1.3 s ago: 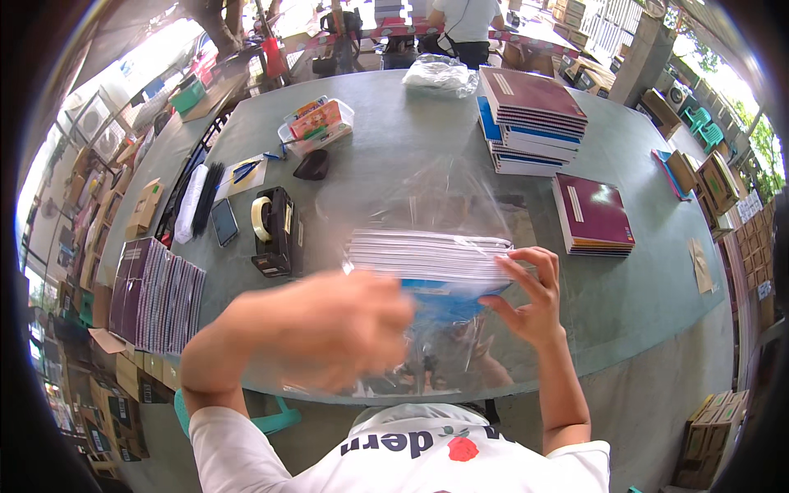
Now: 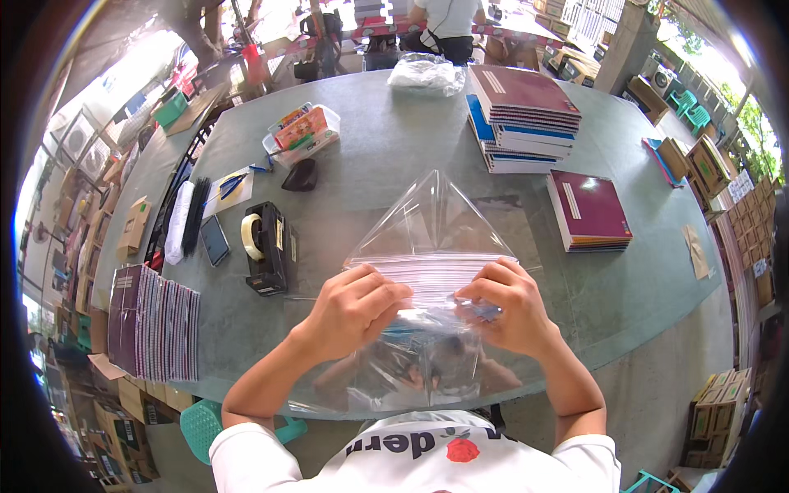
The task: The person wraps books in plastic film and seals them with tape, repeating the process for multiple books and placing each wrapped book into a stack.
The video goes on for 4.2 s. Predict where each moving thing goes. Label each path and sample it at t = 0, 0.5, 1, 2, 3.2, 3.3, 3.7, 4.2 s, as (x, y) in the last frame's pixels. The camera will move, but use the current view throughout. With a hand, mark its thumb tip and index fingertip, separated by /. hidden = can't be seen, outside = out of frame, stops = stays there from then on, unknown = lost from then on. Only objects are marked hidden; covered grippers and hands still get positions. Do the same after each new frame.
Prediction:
stack of blue spiral notebooks: (432, 290) (434, 287) (429, 294) (416, 303) (421, 293) stops
clear plastic film: (434, 253) (437, 248) (430, 251) (411, 308) (418, 293) stops
left hand: (402, 309)/(398, 289) (393, 300)/(391, 280) (392, 284)/(402, 247) (259, 259)/(252, 253) (436, 313)/(435, 328) (432, 306)/(424, 321) (450, 357)/(448, 346) (448, 331)/(433, 310)
right hand: (457, 318)/(457, 295) (461, 310)/(459, 287) (462, 278)/(460, 240) (461, 315)/(423, 259) (453, 305)/(411, 247) (454, 303)/(410, 248) stops

